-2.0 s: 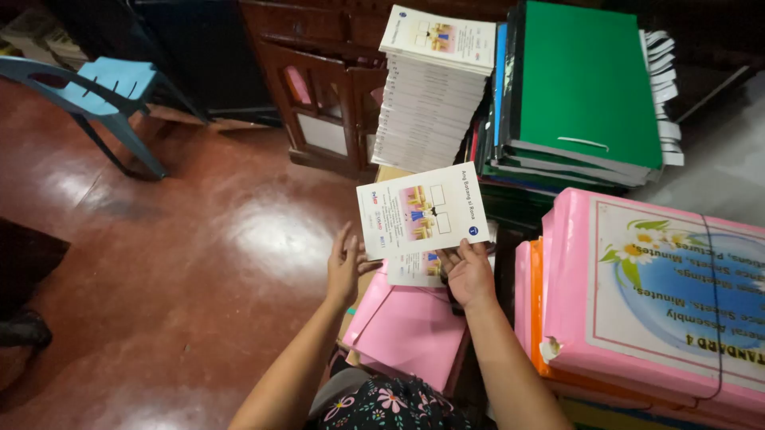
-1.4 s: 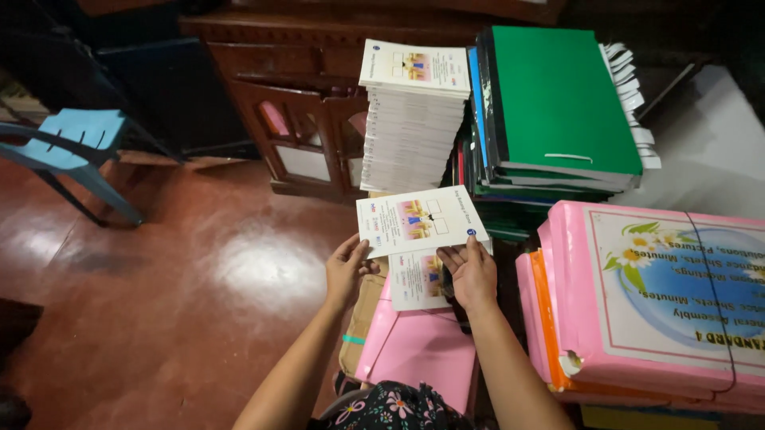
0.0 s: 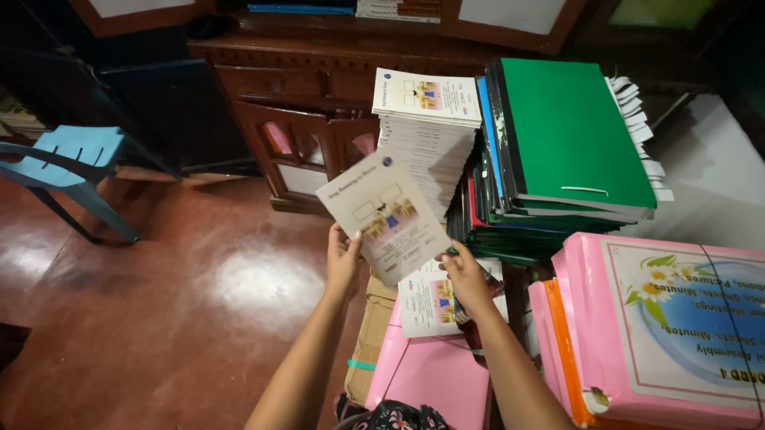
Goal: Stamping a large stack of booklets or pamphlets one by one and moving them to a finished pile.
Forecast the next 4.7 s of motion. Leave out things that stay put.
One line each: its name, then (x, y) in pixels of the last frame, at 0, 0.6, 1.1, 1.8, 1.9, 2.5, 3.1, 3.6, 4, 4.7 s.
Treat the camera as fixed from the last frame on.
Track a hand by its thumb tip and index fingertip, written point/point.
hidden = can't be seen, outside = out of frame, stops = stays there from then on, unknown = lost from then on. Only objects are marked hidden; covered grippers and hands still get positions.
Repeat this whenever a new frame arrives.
white illustrated booklet: (385, 216) (405, 185) (423, 156) (420, 119) (421, 114) (428, 97) stops
dark red plaid cloth: (476, 317) (476, 317) (476, 317) (476, 317) (476, 317) (476, 317) (476, 317) (476, 317) (463, 296) (428, 285)
left hand: (360, 233)/(350, 221) (374, 214)/(365, 210) (341, 177)/(335, 167) (358, 141)/(354, 135) (365, 134)/(361, 127) (375, 113)/(372, 108) (374, 106)/(371, 102) (386, 136)/(375, 128) (419, 249)/(411, 235) (423, 328)/(417, 290)
right hand: (444, 259)/(451, 242) (446, 236)/(458, 218) (466, 197)/(480, 180) (464, 153)/(478, 138) (468, 145)/(483, 137) (455, 145)/(488, 130) (456, 150)/(488, 116) (452, 190)/(472, 151) (464, 277)/(470, 246) (426, 316)/(425, 290)

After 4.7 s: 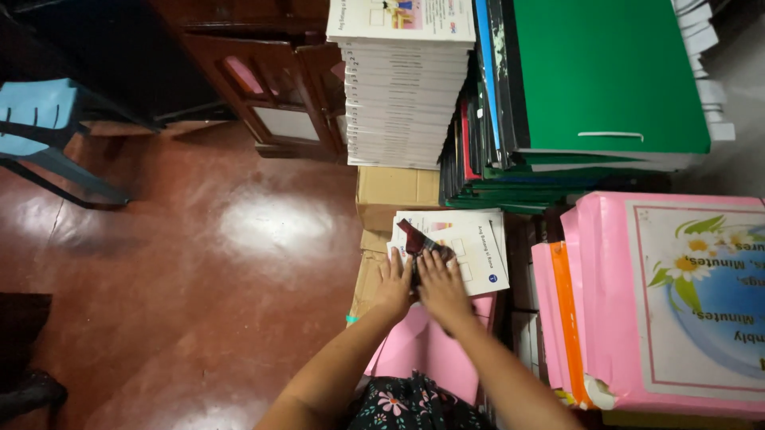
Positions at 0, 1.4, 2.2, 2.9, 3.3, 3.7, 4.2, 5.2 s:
white illustrated booklet: (448, 256) (448, 243) (442, 235) (395, 239) (402, 235) (409, 193) (404, 211) (401, 128)
dark red plaid cloth: (424, 247) (420, 271) (414, 258) (445, 253) stops
left hand: (417, 298)/(409, 258) (405, 273)/(403, 256) (392, 270)/(399, 264) (355, 244)/(368, 247) (372, 255)/(377, 261) (351, 238)/(321, 219) (363, 250)/(349, 204) (361, 201)/(354, 183)
right hand: (420, 286)/(418, 257) (405, 291)/(398, 263) (397, 283)/(401, 258) (487, 230)/(467, 227) (475, 230)/(453, 225) (452, 237)/(465, 215) (438, 249)/(438, 221) (412, 171)/(430, 145)

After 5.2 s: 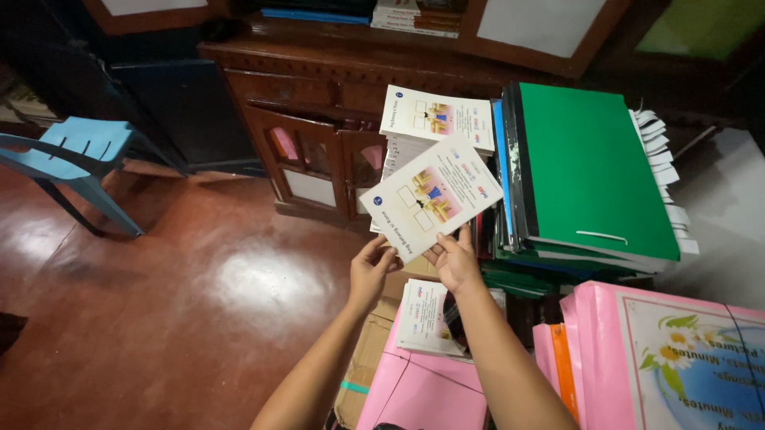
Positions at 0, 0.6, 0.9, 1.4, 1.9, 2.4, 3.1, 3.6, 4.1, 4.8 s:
white illustrated booklet: (432, 197) (432, 161) (436, 147) (441, 131) (437, 122) (437, 118) (440, 127) stops
white illustrated booklet: (428, 318) (428, 318) (428, 318) (428, 318) (428, 318) (428, 318) (428, 318) (441, 331) (445, 336) (458, 339)
small bunch of white booklets: (495, 307) (495, 307) (495, 307) (495, 307) (495, 307) (495, 307) (495, 307) (495, 307) (495, 307) (472, 315)
dark red plaid cloth: (454, 320) (454, 320) (454, 320) (454, 320) (454, 320) (454, 320) (458, 309) (439, 335) (457, 355) (520, 355)
left hand: (392, 252)/(387, 236) (382, 194)/(377, 180) (379, 158)/(375, 153) (388, 141)/(377, 129) (390, 134)/(382, 120) (391, 131)/(385, 121) (400, 244)/(397, 237) (415, 367)/(413, 333) (416, 376)/(421, 337) (423, 355)/(408, 333)
right hand: (438, 233)/(455, 214) (437, 193)/(452, 180) (453, 179)/(471, 179) (446, 172)/(475, 154) (444, 165)/(472, 143) (445, 164)/(472, 141) (451, 284)/(442, 267) (419, 353)/(422, 327) (434, 371)/(437, 342) (502, 360)/(526, 343)

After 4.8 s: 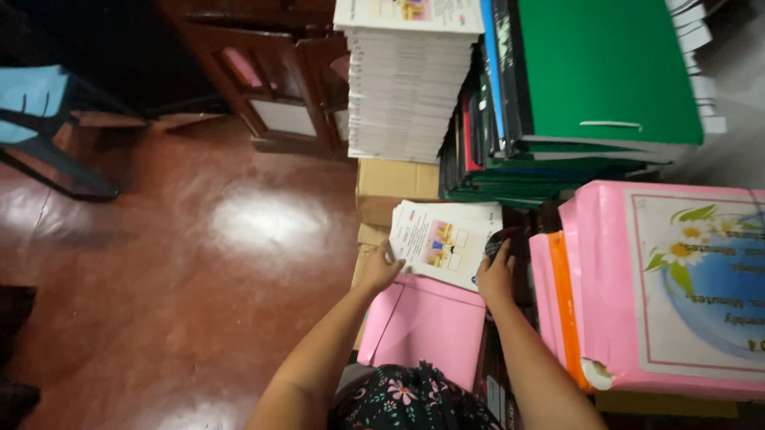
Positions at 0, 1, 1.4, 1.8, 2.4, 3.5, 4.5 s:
white illustrated booklet: (442, 246) (428, 289) (414, 288) (410, 286) (401, 282) (408, 287) (414, 288)
small bunch of white booklets: (445, 214) (420, 263) (399, 268) (400, 259) stops
dark red plaid cloth: (496, 248) (485, 284) (440, 280) (448, 279) (435, 282) (416, 280) (453, 267)
left hand: (405, 263)/(389, 245) (398, 291)/(378, 285) (380, 292)/(364, 285) (374, 305)/(364, 283) (374, 294)/(360, 279) (378, 277)/(378, 268) (395, 296)/(410, 282)
right hand: (483, 259)/(508, 240) (466, 290)/(482, 289) (433, 298)/(433, 267) (415, 302)/(424, 273) (410, 294)/(407, 271) (387, 310)/(383, 289) (433, 296)/(429, 268)

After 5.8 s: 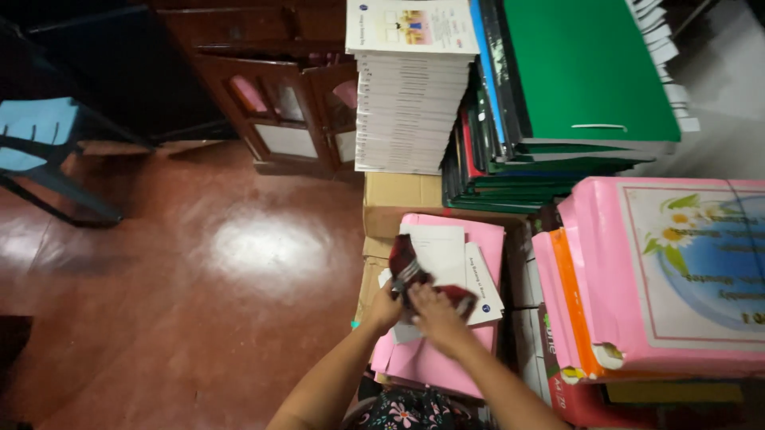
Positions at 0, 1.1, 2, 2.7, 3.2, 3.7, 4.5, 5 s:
white illustrated booklet: (430, 268) (428, 268) (413, 257) (433, 251) (442, 263) (446, 257) (400, 161) (405, 139)
dark red plaid cloth: (423, 282) (415, 283) (453, 280) stops
left hand: (402, 294)/(404, 282) (394, 303)/(398, 287) (364, 287)/(388, 280) (405, 305)/(422, 294) (405, 261)/(395, 241) (412, 259)/(403, 245) (361, 198)/(348, 195) (365, 169)/(354, 168)
right hand: (415, 312)/(413, 280) (407, 310)/(403, 288) (462, 273)/(433, 264) (463, 286)/(465, 269) (483, 249)/(497, 218) (495, 243)/(509, 213) (444, 226)/(455, 207) (446, 183)/(463, 164)

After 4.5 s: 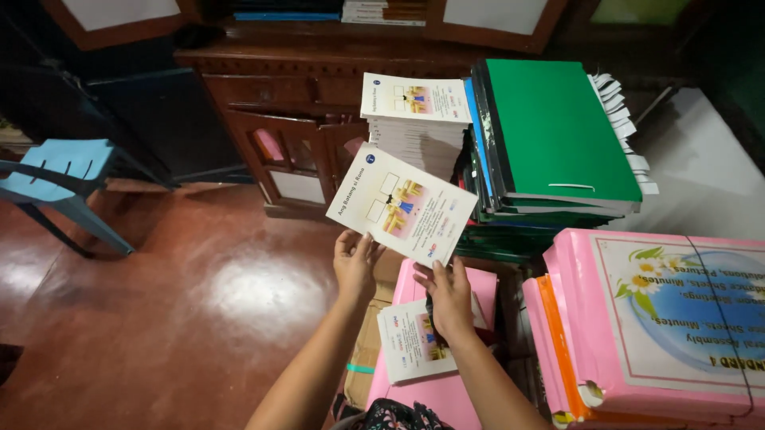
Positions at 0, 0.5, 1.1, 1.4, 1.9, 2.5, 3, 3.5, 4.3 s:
white illustrated booklet: (402, 204) (409, 187) (417, 154) (414, 138) (408, 123) (413, 106) (414, 106) (410, 110) (410, 110)
left hand: (365, 233)/(353, 229) (371, 208)/(361, 206) (352, 162)/(345, 150) (356, 141)/(347, 131) (357, 119)/(348, 117) (370, 127)/(357, 101) (376, 130)/(362, 101) (385, 158)/(369, 121) (398, 327)/(390, 295)
right hand: (438, 263)/(448, 247) (442, 226)/(458, 211) (453, 180)/(468, 167) (453, 155)/(466, 145) (448, 142)/(471, 135) (442, 139)/(471, 119) (443, 143)/(473, 120) (440, 175)/(461, 147) (425, 342)/(425, 318)

